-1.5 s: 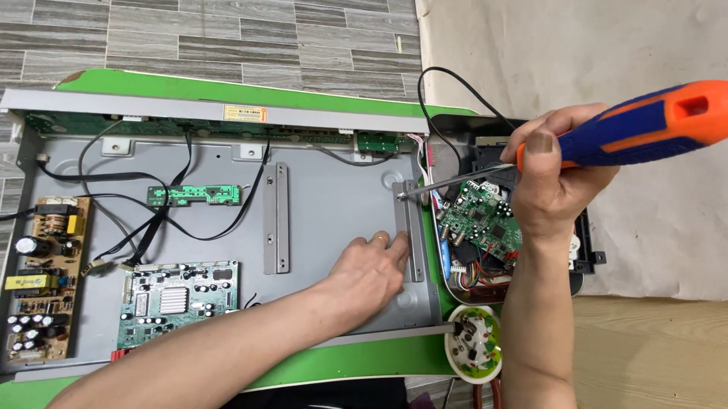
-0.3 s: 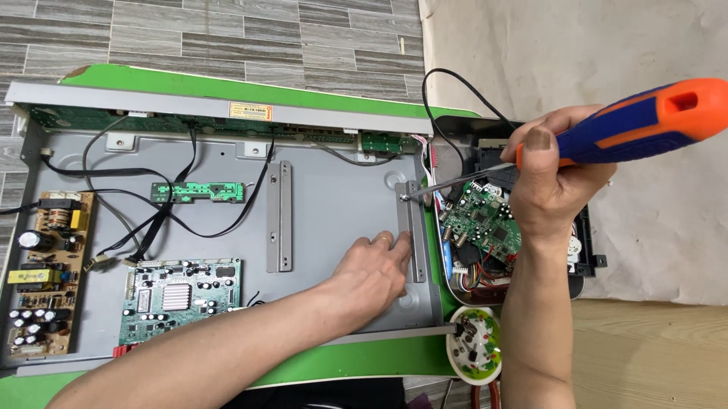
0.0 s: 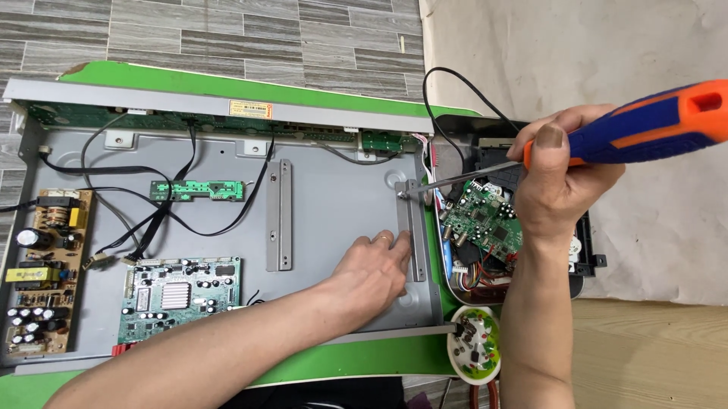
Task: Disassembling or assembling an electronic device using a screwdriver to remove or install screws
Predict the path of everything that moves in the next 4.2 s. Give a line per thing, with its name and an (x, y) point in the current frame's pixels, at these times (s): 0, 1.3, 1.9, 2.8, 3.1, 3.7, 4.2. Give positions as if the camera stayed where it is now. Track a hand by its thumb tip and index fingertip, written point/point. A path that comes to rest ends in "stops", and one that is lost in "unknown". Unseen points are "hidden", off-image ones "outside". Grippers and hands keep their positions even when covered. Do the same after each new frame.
orange and blue screwdriver: (569, 149) (563, 145) (552, 121) (541, 108) (524, 118) (524, 117) (520, 112)
left hand: (399, 289)/(387, 264) (395, 287)/(391, 261) (396, 291)/(389, 261) (396, 289)/(395, 253) stops
right hand: (552, 127)/(561, 124) (541, 126)/(549, 125) (519, 105)/(532, 98) (603, 52)/(638, 12) (577, 89)/(625, 19) (555, 82)/(586, 37) (557, 87)/(607, 41)

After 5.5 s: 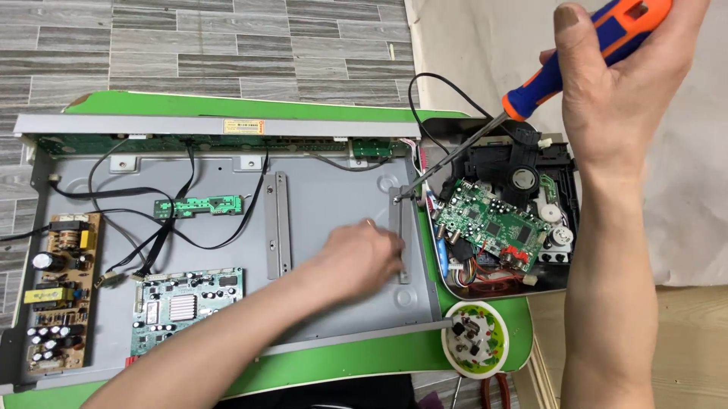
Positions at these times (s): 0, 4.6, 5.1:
small metal screw: (397, 199) (406, 184) (419, 199)
left hand: (400, 262)/(392, 247) (396, 183)/(407, 177) (411, 202)/(425, 191)

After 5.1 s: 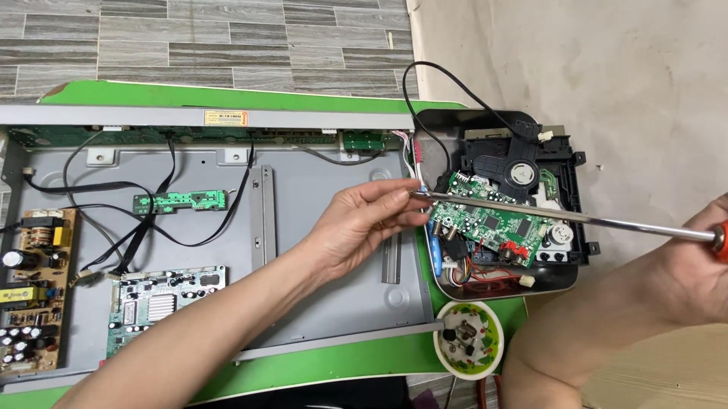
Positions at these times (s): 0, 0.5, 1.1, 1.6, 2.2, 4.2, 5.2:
orange and blue screwdriver: hidden (592, 228) (551, 203) (545, 199) (552, 196) (581, 219) (569, 160)
narrow gray metal bracket: (391, 243) (396, 236) (396, 226) (398, 231) (392, 222) (379, 215) (392, 215)
small metal screw: (411, 194) (414, 223) (383, 241) (385, 239) (386, 232) (417, 224) (401, 184)
left hand: (402, 198)/(418, 186) (382, 291)/(401, 202) (390, 278)/(390, 192) (391, 286)/(396, 191) (391, 276)/(393, 177) (354, 213)/(355, 210) (385, 225)/(379, 217)

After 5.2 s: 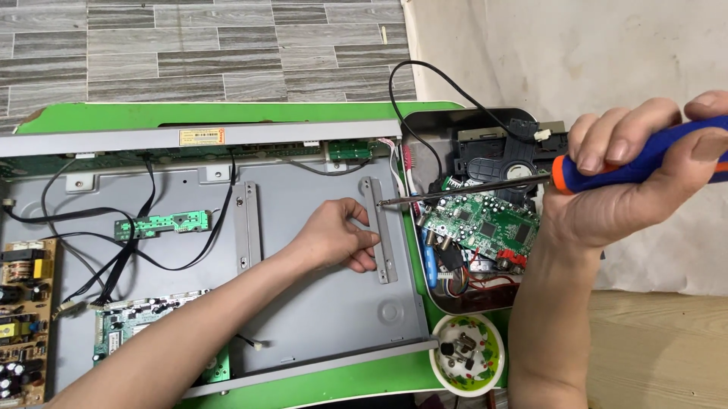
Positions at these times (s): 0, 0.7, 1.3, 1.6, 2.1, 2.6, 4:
orange and blue screwdriver: (557, 176) (547, 174) (546, 169) (540, 172) (535, 178) (525, 167) (531, 185)
small metal screw: (380, 203) (380, 205) (378, 206) (378, 205) (375, 204) (371, 200) (383, 189)
right hand: (719, 144)/(700, 110) (684, 136)/(673, 105) (679, 126)/(668, 95) (664, 132)/(657, 101) (647, 139)/(646, 113) (605, 137)/(617, 98) (634, 199)/(653, 132)

